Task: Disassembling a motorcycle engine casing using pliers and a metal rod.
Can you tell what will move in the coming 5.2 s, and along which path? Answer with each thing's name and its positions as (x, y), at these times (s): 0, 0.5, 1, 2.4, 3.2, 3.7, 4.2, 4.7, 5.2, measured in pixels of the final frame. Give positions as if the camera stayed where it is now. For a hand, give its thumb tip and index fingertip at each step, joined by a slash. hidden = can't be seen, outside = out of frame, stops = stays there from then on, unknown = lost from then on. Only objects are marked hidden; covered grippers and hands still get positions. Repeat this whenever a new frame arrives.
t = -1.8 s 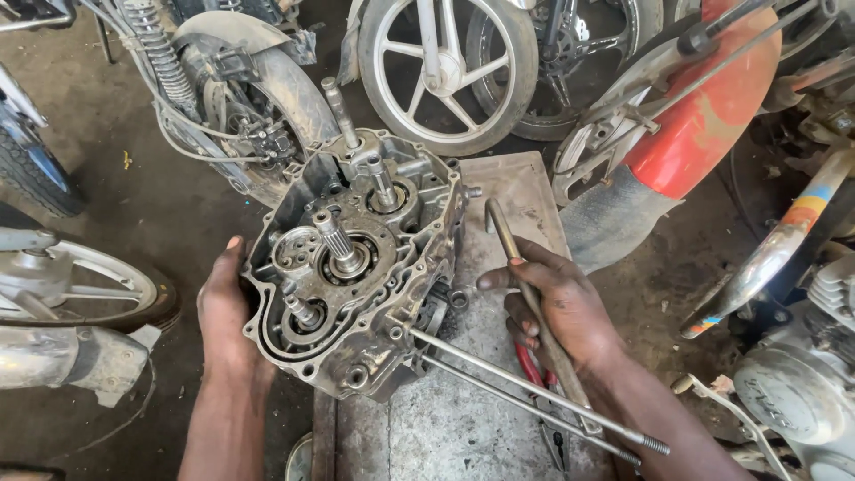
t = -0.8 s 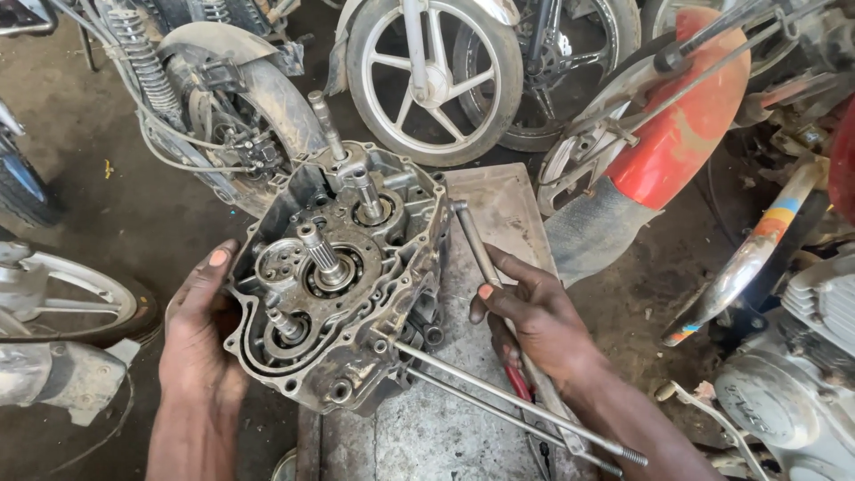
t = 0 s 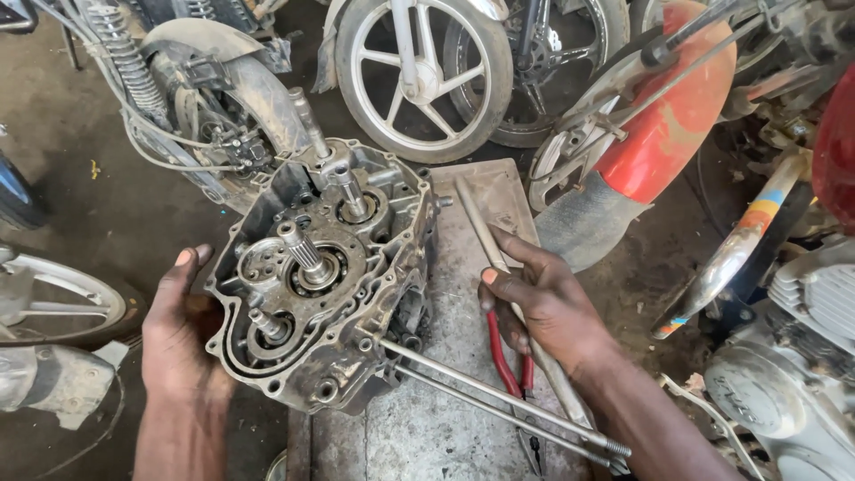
L-shaped metal socket rod: (522, 310) (517, 301) (516, 318) (527, 317) (545, 328) (536, 379) (551, 354) (574, 341) (543, 322)
left hand: (195, 253)/(204, 253) (190, 252)/(204, 250) (195, 250)/(217, 254) (211, 245)/(221, 248) (218, 254)/(216, 252) (216, 254)/(211, 253) (214, 272)/(214, 262) (224, 263)/(217, 263) (220, 266)/(218, 261)
right hand: (481, 279)/(481, 238) (478, 281)/(468, 227) (485, 297)/(475, 248) (492, 291)/(485, 249) (515, 306)/(486, 275) (497, 368)/(473, 347) (534, 336)/(505, 332) (560, 312)/(529, 292) (509, 310)/(493, 294)

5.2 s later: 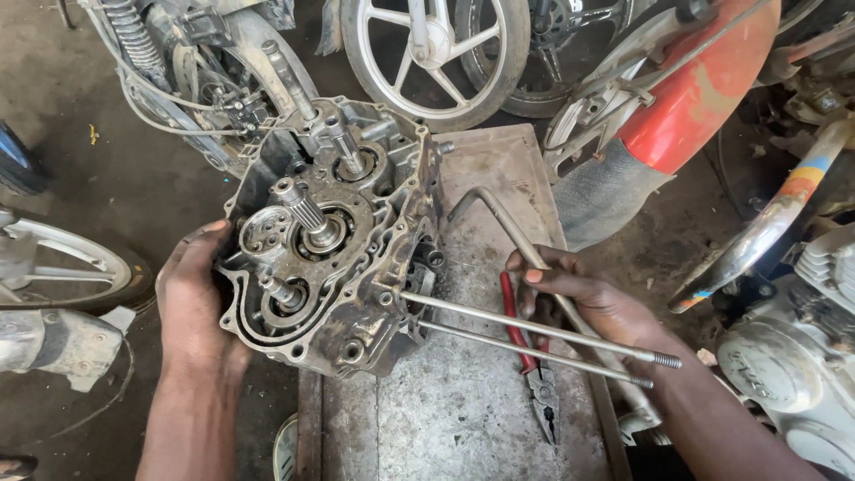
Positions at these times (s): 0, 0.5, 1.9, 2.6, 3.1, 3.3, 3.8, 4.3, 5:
motorcycle engine crankcase: (330, 239) (331, 240) (331, 239) (329, 238) (328, 239) (328, 239) (330, 237) (337, 237) (345, 223)
L-shaped metal socket rod: (561, 297) (501, 313) (585, 229) (567, 293) (560, 327) (572, 328) (570, 335) (597, 328) (616, 325)
dark timing chain loop: hidden hidden (505, 248) (487, 255) stops
left hand: (225, 230)/(223, 225) (226, 226)/(230, 227) (225, 230)/(233, 224) (222, 229)/(232, 225) (215, 227)/(224, 218) (214, 217)/(240, 215) (208, 216)/(255, 203) (229, 245)/(256, 207) (253, 254)/(265, 205)
right hand: (527, 283)/(509, 267) (452, 282)/(461, 295) (547, 204)/(545, 194) (534, 253)/(507, 269) (527, 293)/(501, 313) (537, 290)/(512, 317) (550, 277)/(546, 316) (586, 259)/(572, 294) (636, 246)/(595, 266)

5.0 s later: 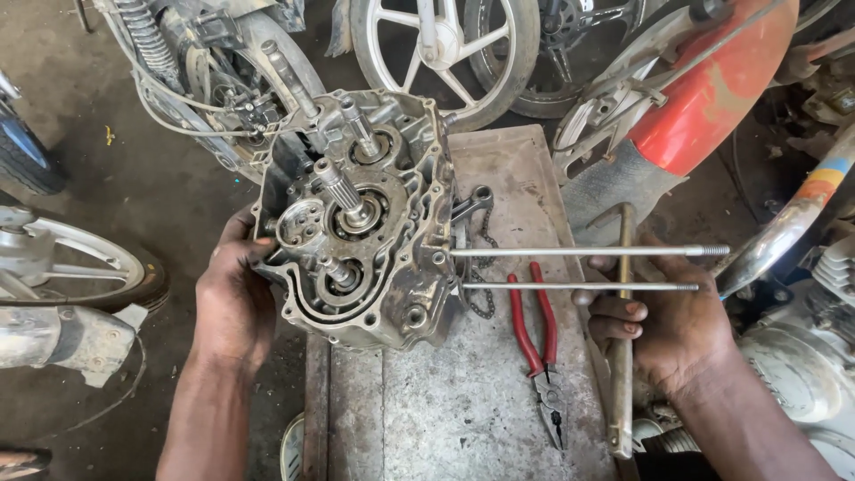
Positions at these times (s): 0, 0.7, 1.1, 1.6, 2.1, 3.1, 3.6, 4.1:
L-shaped metal socket rod: (624, 327) (589, 318) (596, 288) (575, 231) (577, 239) (596, 251) (587, 235) (581, 236)
left hand: (263, 251)/(275, 203) (277, 229)/(276, 233) (281, 233)/(286, 235) (256, 233)/(268, 264) (251, 225)/(252, 244) (244, 215)/(268, 204) (249, 221)/(270, 211) (242, 222)/(267, 227)
right hand: (646, 248)/(603, 268) (595, 257)/(579, 277) (598, 232)/(574, 258) (583, 166)/(558, 201) (583, 179)/(548, 204) (597, 204)/(563, 227) (569, 199)/(544, 219) (560, 200)/(543, 185)

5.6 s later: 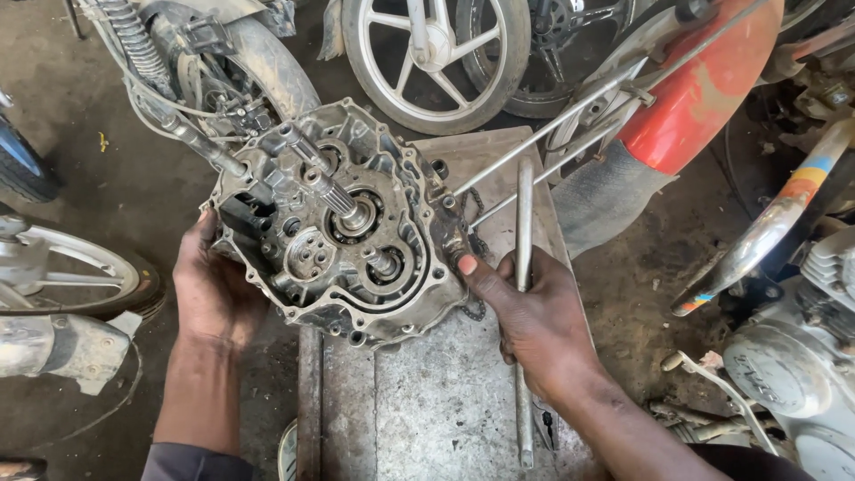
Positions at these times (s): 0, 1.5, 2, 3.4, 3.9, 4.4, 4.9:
L-shaped metal socket rod: (524, 307) (530, 269) (552, 270) (548, 294) (560, 287) (543, 296) (546, 286)
left hand: (216, 213)/(239, 214) (150, 247)/(215, 235) (175, 239)/(215, 218) (162, 248)/(169, 261) (162, 240)/(189, 208) (158, 234)/(208, 218) (151, 237)/(208, 224)
right hand: (466, 263)/(506, 280) (513, 232)/(500, 255) (547, 228)/(516, 219) (540, 236)/(522, 266) (554, 240)/(547, 255) (524, 240)/(518, 269) (542, 241)/(524, 273)

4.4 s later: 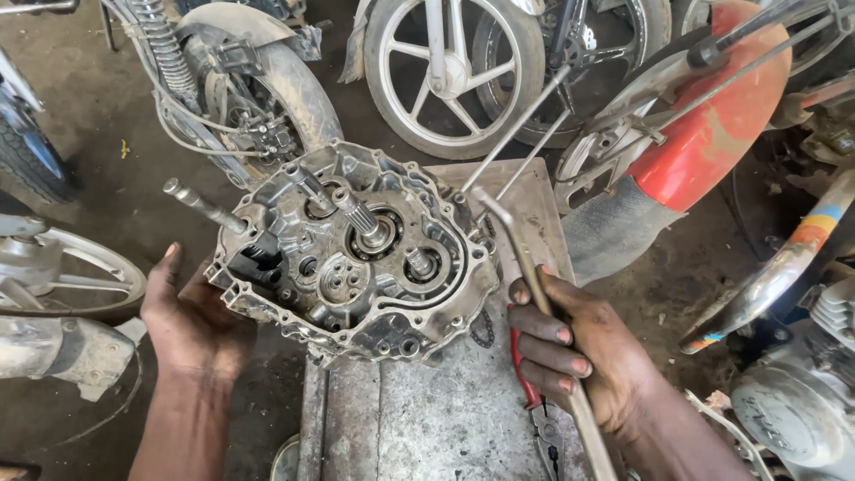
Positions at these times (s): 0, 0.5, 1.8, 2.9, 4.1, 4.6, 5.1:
L-shaped metal socket rod: (552, 327) (555, 318) (552, 319) (553, 315) (458, 207) (431, 197) (447, 146)
left hand: (181, 248)/(229, 233) (175, 251)/(228, 240) (163, 252)/(218, 251) (162, 251)/(218, 254) (205, 252)/(211, 242) (189, 258)/(199, 242) (177, 265)/(186, 254)
right hand: (534, 270)/(527, 299) (552, 273)/(534, 304) (555, 264)/(533, 289) (560, 273)/(521, 287) (454, 241)/(418, 150) (409, 223)/(372, 196) (423, 152)/(359, 134)

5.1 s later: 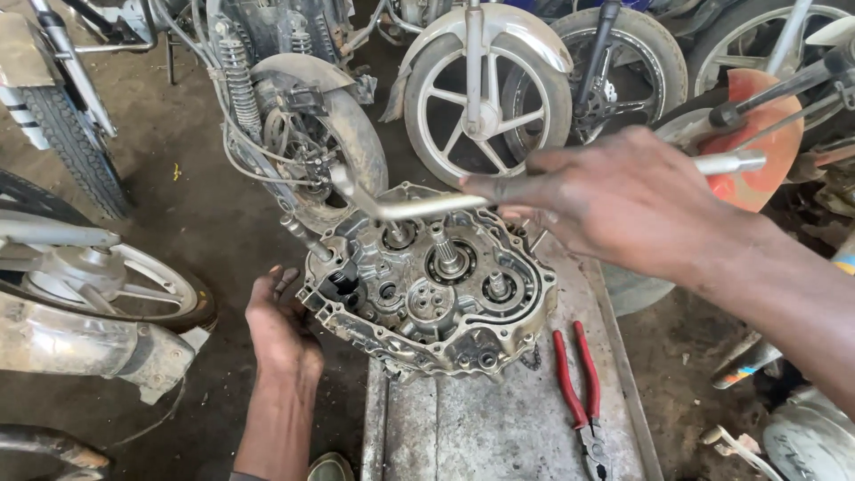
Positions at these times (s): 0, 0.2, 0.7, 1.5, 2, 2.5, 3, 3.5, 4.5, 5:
L-shaped metal socket rod: (541, 191) (528, 212) (477, 175) (533, 194) (659, 240) (648, 250) (610, 280) (585, 378) (541, 415) (541, 415)
left hand: (275, 278)/(280, 269) (273, 280)/(279, 268) (276, 272)/(283, 260) (275, 265)/(283, 269) (257, 274)/(267, 264) (241, 280)/(256, 264) (265, 264)/(274, 263) (285, 254)/(303, 262) (265, 208)/(275, 217) (284, 205)/(328, 225)
right hand: (520, 194)/(467, 178) (573, 215)/(488, 217) (481, 187)/(440, 178) (519, 209)/(488, 167) (623, 261)/(577, 220) (613, 273)/(569, 240) (602, 293)/(591, 288) (567, 338)/(563, 363) (572, 237)/(541, 294) (533, 278)/(531, 292)

